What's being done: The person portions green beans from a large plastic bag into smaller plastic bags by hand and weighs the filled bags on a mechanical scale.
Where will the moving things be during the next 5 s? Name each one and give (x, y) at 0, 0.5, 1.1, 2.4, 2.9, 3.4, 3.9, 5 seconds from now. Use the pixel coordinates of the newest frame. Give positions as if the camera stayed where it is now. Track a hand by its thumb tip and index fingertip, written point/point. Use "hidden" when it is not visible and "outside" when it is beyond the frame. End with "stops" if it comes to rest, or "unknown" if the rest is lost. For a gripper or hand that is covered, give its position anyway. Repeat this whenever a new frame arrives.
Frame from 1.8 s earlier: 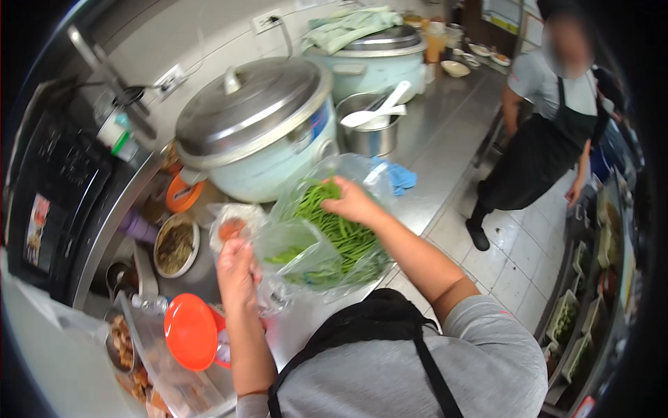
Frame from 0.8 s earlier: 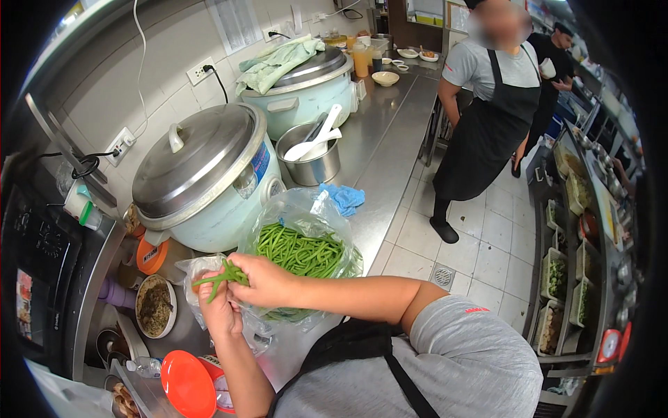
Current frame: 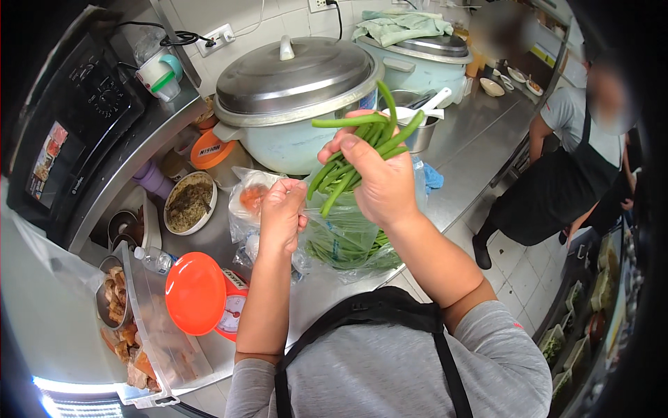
small clear plastic bag of green beans: (339, 232) (333, 243) (342, 231) (326, 228) (191, 270) (197, 265) (197, 269) (279, 316)
large handful of green beans: (363, 146) (325, 181) hidden hidden hidden hidden hidden hidden
orange mechanical kitchen scale: (207, 298) (207, 298) (207, 298) (207, 298) (215, 308) (218, 289) (207, 281) (207, 281)
left hand: (301, 182)/(298, 187) (303, 181)/(301, 189) (310, 181)/(307, 189) (292, 282)/(288, 265) (224, 321)/(209, 316) (219, 299)/(210, 295) (211, 306)/(205, 302) (254, 303)/(256, 294)
right hand: (348, 136)/(351, 118) (317, 180)/(318, 166) (340, 245)/(332, 233) (335, 210)/(339, 201) (192, 238)/(198, 237) (198, 247)/(211, 244) (200, 255)/(230, 228) (298, 325)/(302, 323)

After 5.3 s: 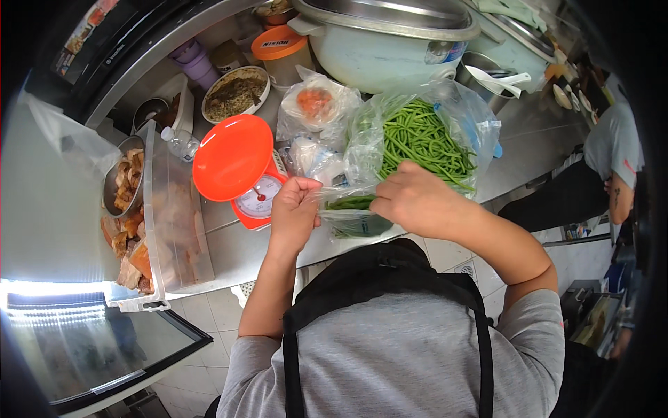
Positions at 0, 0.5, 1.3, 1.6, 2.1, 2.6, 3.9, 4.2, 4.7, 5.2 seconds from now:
small clear plastic bag of green beans: (353, 211) (363, 214) (356, 207) (354, 206) (355, 207) (354, 205) (358, 212) (345, 202) (348, 168) (230, 137)
small bunch of green beans: hidden hidden (451, 117) (435, 125) (400, 147) (445, 129) hidden hidden hidden hidden
left hand: (320, 192)/(319, 190) (332, 199)/(327, 203) (320, 190)/(318, 192) (318, 189)/(316, 192) (319, 188)/(316, 192) (320, 185)/(318, 189) (350, 175)/(347, 179) (319, 169)/(317, 173) (314, 203)/(312, 189) (300, 251)/(300, 241)
right hand: (390, 216)/(391, 214) (453, 164)/(448, 145) (446, 111)/(439, 108) (434, 128)/(434, 122) (404, 154)/(401, 137) (440, 128)/(436, 118) (362, 213)/(358, 207) (363, 207)/(345, 180) (356, 146)/(359, 145) (246, 95)/(243, 105)

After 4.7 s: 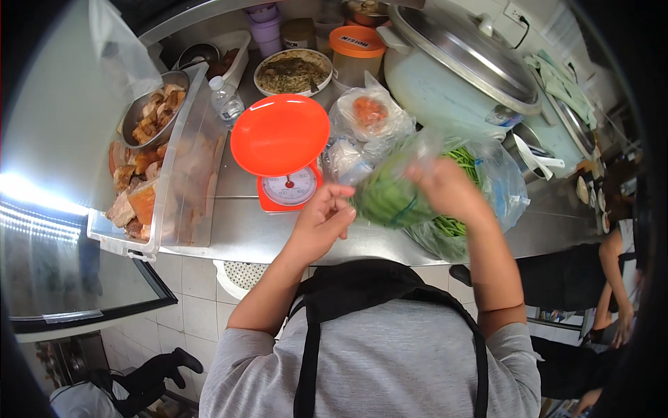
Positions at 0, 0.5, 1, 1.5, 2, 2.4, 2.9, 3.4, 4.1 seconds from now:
small clear plastic bag of green beans: (395, 190) (289, 112) (302, 121) (302, 124) (295, 125) (358, 273) (379, 223) (373, 234) (386, 229)
left hand: (352, 210)/(353, 195) (315, 250)/(317, 240) (292, 253)/(296, 244) (291, 251)/(296, 244) (264, 231)/(268, 218) (272, 215)/(265, 172) (330, 218)/(333, 211) (344, 253)/(348, 251) (353, 238)/(356, 234)
right hand: (411, 173)/(411, 172) (324, 78)/(316, 87) (331, 102)/(340, 112) (348, 102)/(365, 115) (314, 112)/(318, 110) (331, 224)/(339, 217) (411, 250)/(414, 243) (388, 250)/(388, 246) (420, 236)/(418, 228)

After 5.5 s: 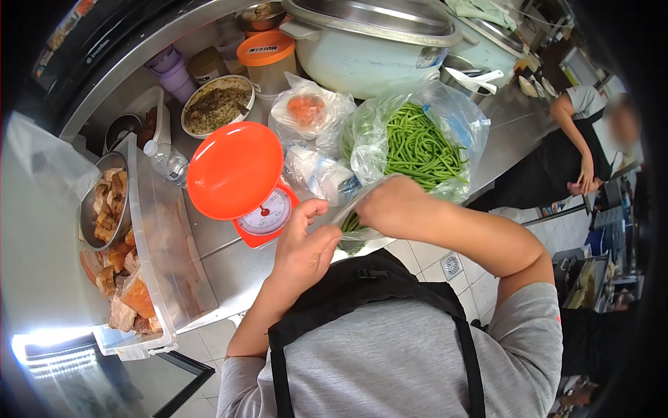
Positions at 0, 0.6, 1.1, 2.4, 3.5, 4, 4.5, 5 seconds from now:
small clear plastic bag of green beans: (353, 228) (368, 236) (327, 273) (363, 238) (391, 164) (354, 243) (351, 250) (346, 252)
left hand: (334, 236)/(335, 232) (348, 239)/(347, 238) (361, 283)/(367, 260) (367, 216)/(366, 225) (374, 171)/(368, 175) (352, 230)/(341, 228) (350, 226)/(347, 224) (338, 218)/(338, 216)
right hand: (373, 223)/(382, 215) (362, 263)/(362, 200) (332, 268)/(329, 259) (374, 214)/(370, 198) (378, 180)/(379, 186) (356, 217)/(358, 221) (353, 224)/(355, 220) (350, 222)/(348, 217)

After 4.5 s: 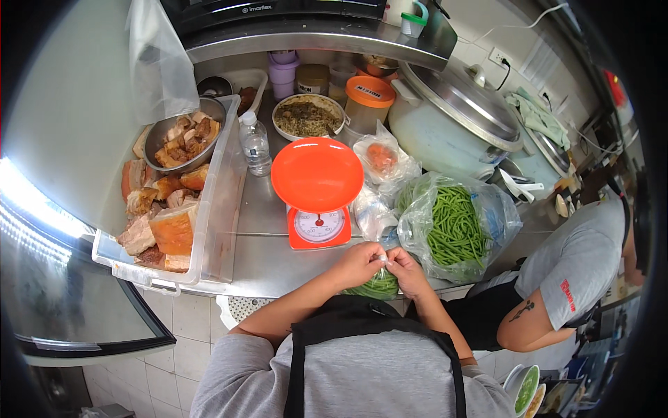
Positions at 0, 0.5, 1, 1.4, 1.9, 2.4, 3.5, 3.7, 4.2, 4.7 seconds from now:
small clear plastic bag of green beans: (376, 283) (371, 284) (371, 286) (374, 282) (267, 261) (264, 231) hidden hidden (291, 209) (291, 209)
translucent plastic cup with red logo: hidden hidden hidden hidden hidden hidden (285, 151) (304, 190) (397, 195) (459, 213)
left hand: (383, 263)/(381, 261) (375, 254)/(375, 252) (374, 262)/(374, 256) (370, 262)/(371, 258) (257, 251)/(258, 255) (267, 249)/(251, 238) (268, 155)/(247, 133) (277, 161)/(269, 135) (377, 166)/(377, 115) (422, 163)/(446, 126)
right hand: (385, 264)/(387, 261) (382, 262)/(382, 257) (381, 256)/(381, 254) (380, 259)/(381, 256) (369, 105)/(371, 104) (343, 70)/(343, 62) (326, 168)/(313, 151) (385, 185)/(378, 162) (472, 196)/(479, 182) (476, 219)/(482, 207)

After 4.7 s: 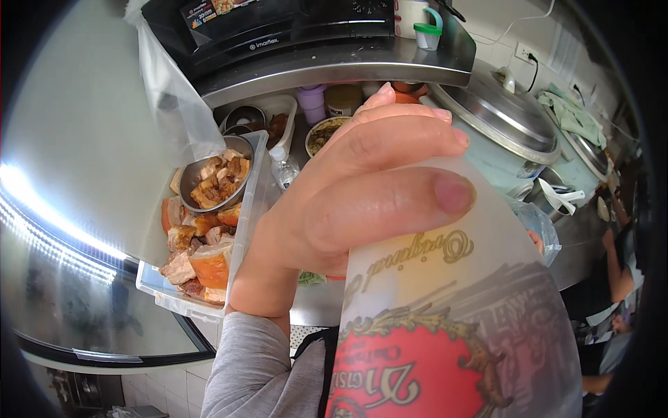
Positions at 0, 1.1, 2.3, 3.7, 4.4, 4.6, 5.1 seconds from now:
translucent plastic cup with red logo: (451, 303) (479, 272) (494, 247) (509, 198) (403, 136) (373, 109) hidden
left hand: (422, 238)/(444, 205) (453, 200)/(491, 152) (448, 130)/(485, 109) (455, 244)/(464, 148) (327, 280)/(310, 255) (314, 294)/(292, 277) unknown
right hand: (511, 247)/(518, 235) (502, 268)/(511, 258) (501, 269)/(510, 259) (533, 241)/(558, 220) (428, 164)/(431, 154) (394, 128)/(395, 121) (362, 88)/(360, 78)

